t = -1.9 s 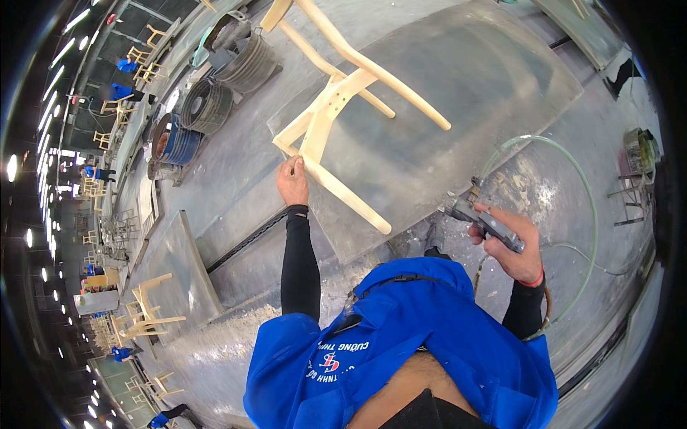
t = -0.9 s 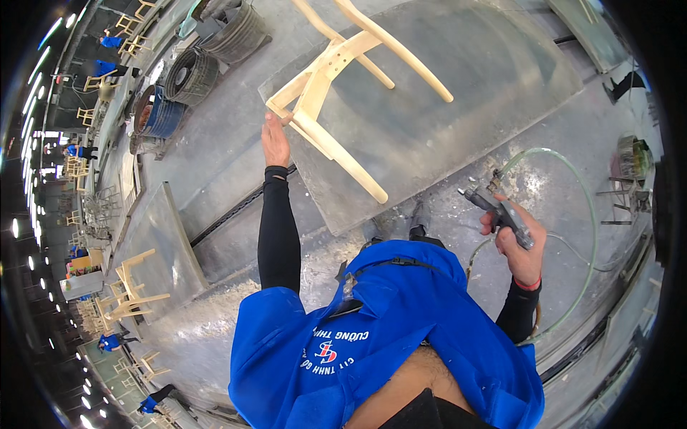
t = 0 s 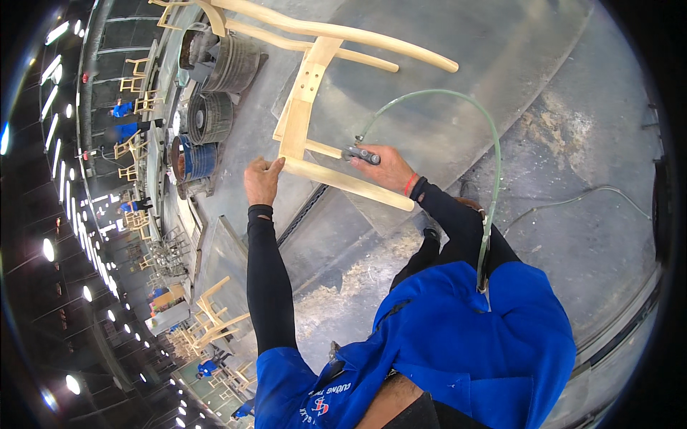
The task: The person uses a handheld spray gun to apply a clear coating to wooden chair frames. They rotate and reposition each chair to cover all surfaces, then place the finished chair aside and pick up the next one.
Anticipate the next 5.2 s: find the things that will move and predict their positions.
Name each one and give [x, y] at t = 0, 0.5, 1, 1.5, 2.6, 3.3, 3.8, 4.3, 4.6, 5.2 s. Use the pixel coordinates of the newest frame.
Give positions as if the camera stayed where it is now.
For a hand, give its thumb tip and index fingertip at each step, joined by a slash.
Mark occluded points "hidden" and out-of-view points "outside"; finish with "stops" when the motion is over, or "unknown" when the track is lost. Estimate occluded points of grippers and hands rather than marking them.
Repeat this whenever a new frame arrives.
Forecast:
light wooden chair frame: [309, 80] [315, 69] [312, 68] [313, 67] [336, 53] [349, 48] [365, 45] [392, 37] [383, 10] [390, 5]
metal spray gun with hose: [362, 154] [398, 110] [473, 111] [506, 126] [377, 90] [465, 61] [535, 140] [570, 179] [594, 192] [594, 265]
left hand: [282, 160]/[271, 169] [286, 156]/[278, 158] [301, 146]/[295, 150] [327, 143]/[322, 140] [381, 131]/[370, 131] [402, 131]/[384, 120] [418, 130]/[387, 107] [398, 130]/[382, 101] [368, 99]/[340, 86] [383, 182]/[380, 178]
right hand: [355, 162]/[354, 159] [390, 118]/[394, 100] [466, 121]/[465, 108] [503, 149]/[500, 110] [369, 109]/[370, 80] [454, 91]/[460, 31] [525, 165]/[540, 119] [562, 187]/[569, 155] [591, 223]/[603, 164] [569, 301]/[608, 235]

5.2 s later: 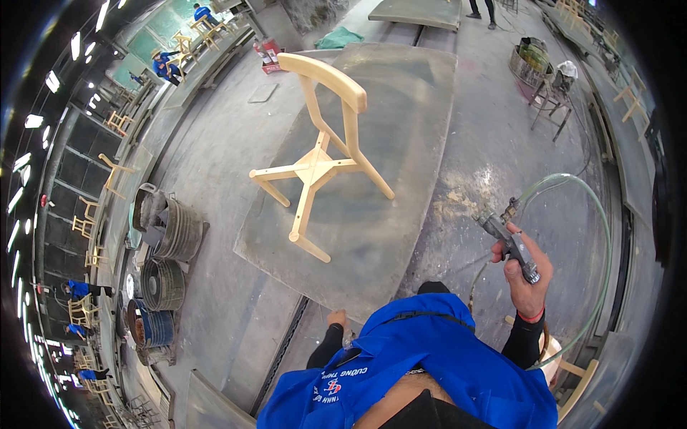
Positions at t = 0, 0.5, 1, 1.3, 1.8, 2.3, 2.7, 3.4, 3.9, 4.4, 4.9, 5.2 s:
light wooden chair frame: [315, 167] [315, 167] [315, 167] [315, 167] [315, 167] [315, 167] [315, 167] [315, 167] [315, 167] [334, 139] [338, 149] [328, 160]
metal spray gun with hose: [510, 242] [505, 251] [483, 192] [463, 154] [444, 162] [451, 167] [442, 182] [469, 155] [519, 134] [514, 155] [515, 147] [507, 123]
left hand: [347, 314]/[342, 312] [375, 296]/[373, 295] [358, 310]/[356, 311] [377, 281]/[374, 283] [388, 308]/[385, 312] [405, 296]/[401, 299] [397, 293]/[394, 296] [401, 293]/[399, 296] [399, 283]/[394, 286] [380, 79]/[355, 78] [339, 174]/[327, 162] [307, 208]/[291, 194]
right hand: [508, 266]/[510, 224] [501, 272]/[507, 236] [481, 198]/[476, 186] [464, 156]/[455, 154] [443, 163]/[444, 170] [452, 171]/[444, 165] [448, 193]/[434, 180] [473, 166]/[460, 148] [526, 140]/[510, 127] [517, 160]/[508, 151] [521, 149]/[507, 143] [522, 129]/[496, 116]

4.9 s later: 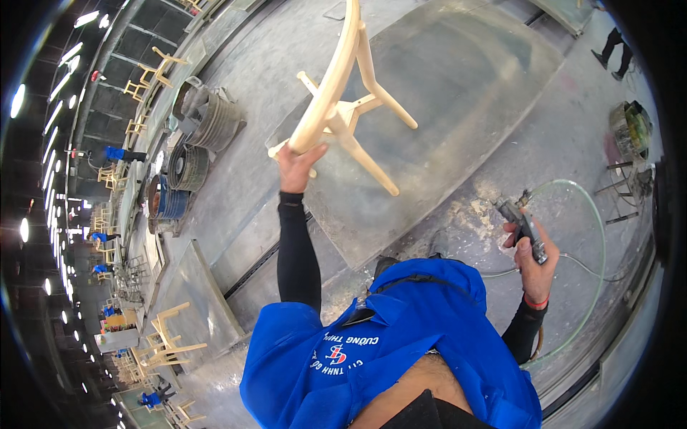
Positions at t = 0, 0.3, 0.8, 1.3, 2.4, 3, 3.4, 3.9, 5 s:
light wooden chair frame: [341, 116] [320, 128] [323, 125] [323, 125] [340, 132] [340, 132] [339, 131] stops
metal spray gun with hose: [523, 226] [513, 206] [463, 237] [558, 157] [522, 197] [483, 244] [502, 286] [490, 275] [462, 274]
left hand: [321, 148]/[317, 130] [281, 169]/[276, 149] [368, 252]/[366, 254] [356, 242]/[352, 242] [282, 117]/[283, 125] [280, 111]/[285, 120] [277, 103]/[280, 112] [275, 97]/[277, 106] [282, 96]/[285, 105]
right hand: [523, 238]/[523, 212] [517, 233]/[514, 182] [459, 292]/[461, 211] [562, 176]/[555, 137] [519, 237]/[525, 170] [467, 262]/[486, 221] [492, 294]/[506, 274] [478, 286]/[494, 263] [449, 287]/[465, 259]

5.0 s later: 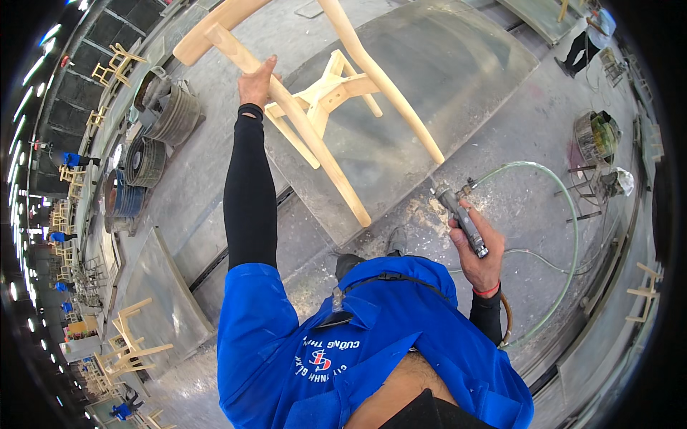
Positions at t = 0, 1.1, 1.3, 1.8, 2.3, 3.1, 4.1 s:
light wooden chair frame: [327, 92] [323, 90] [317, 87] [318, 85] [324, 79] [333, 77] [334, 74]
metal spray gun with hose: [462, 219] [430, 272] [424, 282] [424, 260] [412, 212] [340, 175] [484, 135]
left hand: [275, 58]/[274, 70] [278, 47]/[277, 55] [284, 45]/[282, 53] [292, 42]/[285, 51] [346, 128]/[326, 133] [351, 135]/[338, 130] [353, 130]/[334, 134]
right hand: [450, 235]/[463, 204] [420, 291]/[429, 262] [414, 295]/[423, 269] [407, 277]/[428, 243] [402, 235]/[414, 196] [332, 218]/[333, 152] [466, 154]/[484, 113]

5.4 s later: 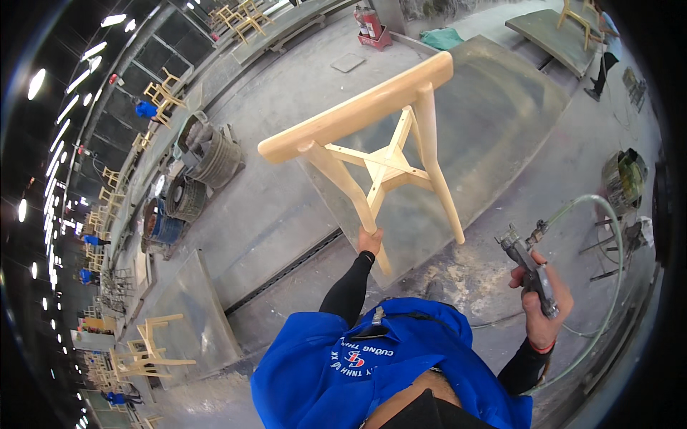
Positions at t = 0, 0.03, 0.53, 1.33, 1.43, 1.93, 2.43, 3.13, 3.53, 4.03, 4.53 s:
light wooden chair frame: [386, 164] [385, 167] [376, 174] [398, 163] [406, 159] [432, 127] [444, 112] [431, 121] [431, 121] [432, 120] [437, 109]
metal spray gun with hose: [528, 269] [531, 273] [420, 343] [541, 309] [562, 284] [593, 165] [589, 135] [564, 187] [541, 210] [517, 140] [518, 215]
left hand: [379, 229]/[371, 227] [380, 230]/[372, 228] [395, 225]/[385, 222] [394, 220]/[387, 215] [391, 218]/[384, 212] [371, 206]/[365, 207] [378, 197]/[373, 199] [370, 197]/[366, 201] [371, 195]/[366, 199] [372, 194]/[368, 197] [370, 179]/[366, 182]
right hand: [524, 294]/[534, 253] [523, 302]/[535, 256] [396, 402]/[427, 325] [532, 356]/[554, 290] [561, 320]/[571, 259] [611, 176]/[586, 156] [608, 143]/[576, 133] [571, 190]/[556, 186] [539, 208]/[535, 207] [516, 140]/[508, 139] [513, 214]/[511, 214]

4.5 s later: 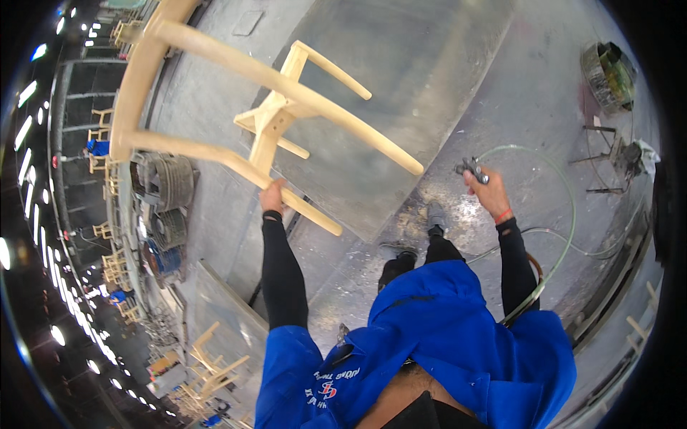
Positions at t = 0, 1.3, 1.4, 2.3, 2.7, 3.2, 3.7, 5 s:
light wooden chair frame: [277, 112] [250, 128] [251, 124] [275, 124] [295, 153] [374, 46] [384, 7] [384, 7]
metal spray gun with hose: [473, 171] [473, 258] [471, 256] [459, 230] [484, 229] [497, 223] [613, 165] [568, 213]
left hand: [281, 179]/[282, 181] [293, 129]/[287, 134] [295, 128]/[287, 134] [327, 138]/[310, 145] [350, 153]/[339, 152] [392, 94]/[376, 91] [385, 231]/[381, 228] [369, 244]/[368, 240]
right hand: [465, 173]/[464, 168] [465, 269]/[474, 246] [463, 268]/[473, 243] [452, 249]/[460, 216] [478, 240]/[484, 217] [488, 232]/[498, 213] [599, 185]/[606, 140] [541, 253]/[566, 166]

